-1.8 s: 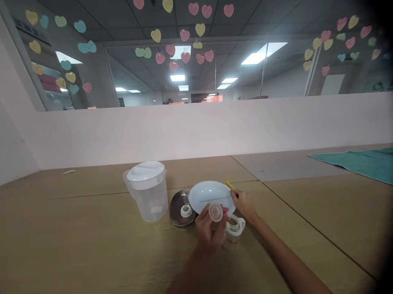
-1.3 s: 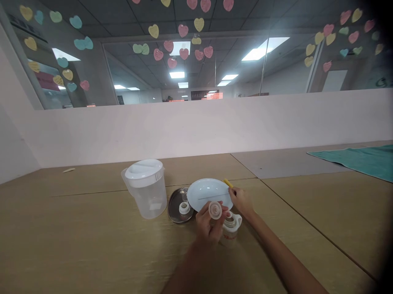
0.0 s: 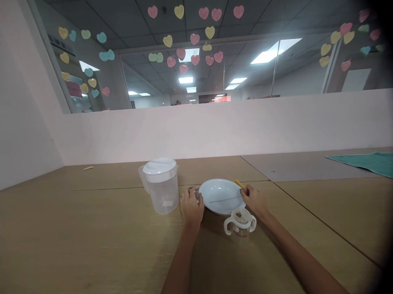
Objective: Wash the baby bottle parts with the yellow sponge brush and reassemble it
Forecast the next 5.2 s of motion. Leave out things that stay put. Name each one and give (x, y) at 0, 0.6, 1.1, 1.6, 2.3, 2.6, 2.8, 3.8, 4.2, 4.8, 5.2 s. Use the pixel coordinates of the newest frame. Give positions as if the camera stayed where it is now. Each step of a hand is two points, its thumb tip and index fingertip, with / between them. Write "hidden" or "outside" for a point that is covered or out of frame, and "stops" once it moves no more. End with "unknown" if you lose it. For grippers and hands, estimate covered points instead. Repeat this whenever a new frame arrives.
clear baby bottle with white handles: (240, 224) (240, 224) (237, 224) (242, 221) (241, 220) (239, 218) (236, 219) (249, 230) (247, 229) (245, 224) (245, 222)
white collar ring with teat: (198, 195) (198, 190) (240, 204) (246, 200) (249, 186) (254, 187) (250, 202) (252, 218) (250, 216) (248, 213) (248, 213)
left hand: (200, 195)/(198, 189) (195, 189)/(197, 185) (235, 218)/(238, 214) (245, 219)/(256, 226) (248, 223)/(241, 201) (247, 222)/(233, 196) (247, 224)/(231, 195) (258, 232)/(249, 207) (259, 232)/(246, 204) (257, 229)/(242, 198) (258, 228)/(242, 199)
right hand: (242, 190)/(245, 194) (251, 182)/(249, 191) (241, 208)/(229, 202) (250, 197)/(239, 198) (256, 182)/(247, 183) (254, 191)/(251, 182) (244, 209)/(251, 196) (256, 218)/(250, 203) (262, 221)/(257, 217) (265, 216)/(262, 209) (259, 227)/(257, 221)

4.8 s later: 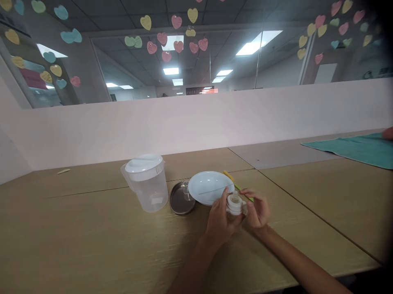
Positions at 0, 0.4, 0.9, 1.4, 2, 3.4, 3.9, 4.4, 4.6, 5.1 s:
clear baby bottle with white handles: (233, 212) (233, 210) (230, 211) (231, 209) (231, 206) (228, 203) (222, 207) (223, 207) (221, 210) (219, 204)
white collar ring with teat: (235, 203) (234, 202) (232, 201) (230, 201) (231, 197) (231, 192) (225, 198) (223, 199) (221, 202) (221, 197)
clear dome bottle cap: (185, 190) (185, 190) (185, 190) (185, 190) (185, 190) (183, 190) (210, 190) (222, 196) (220, 199) (221, 194)
left hand: (244, 216)/(229, 188) (245, 215)/(230, 190) (239, 215)/(222, 185) (239, 214)/(219, 182) (234, 216)/(228, 191) (185, 191)/(183, 188) (209, 195)/(204, 184) (222, 203)/(221, 188) (221, 202)/(219, 189) (214, 200)/(207, 184)
right hand: (250, 204)/(248, 197) (245, 214)/(243, 209) (232, 203)/(227, 189) (236, 201)/(229, 192) (227, 204)/(232, 197) (229, 195)/(228, 188) (222, 202)/(228, 183) (224, 208)/(226, 187) (223, 208)/(222, 189) (219, 201)/(222, 187)

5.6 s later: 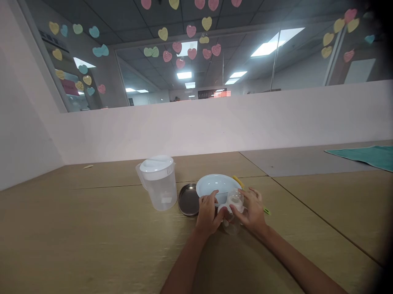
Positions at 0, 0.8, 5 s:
left hand: (225, 207)/(220, 192) (241, 227)/(227, 195) unknown
right hand: (231, 204)/(238, 192) (234, 208)/(235, 195) (235, 194)/(234, 188)

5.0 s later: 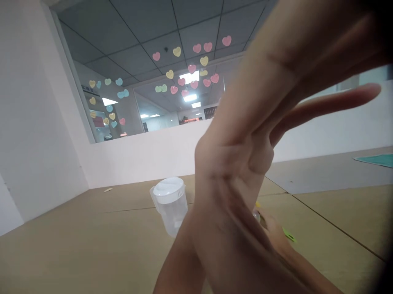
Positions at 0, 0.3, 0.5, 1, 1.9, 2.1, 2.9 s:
clear baby bottle with white handles: hidden hidden (250, 248) (251, 241) (245, 241) stops

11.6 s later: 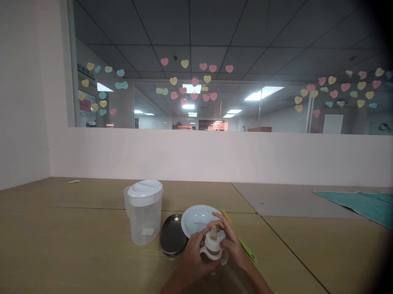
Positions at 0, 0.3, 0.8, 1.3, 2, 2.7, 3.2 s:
white collar ring with teat: (212, 241) (213, 238) (222, 219) (233, 206) (231, 213) (220, 220) hidden
left hand: (216, 263)/(210, 230) (216, 261)/(211, 232) (220, 263)/(211, 231) (220, 263)/(213, 231) (221, 262)/(213, 231) (212, 253)/(208, 226) (174, 222)/(166, 212)
right hand: (220, 238)/(215, 216) (210, 240)/(211, 221) (226, 220)/(228, 211) (237, 207)/(239, 204) (233, 211)/(236, 207) (216, 222)/(218, 213) (227, 228)/(212, 219)

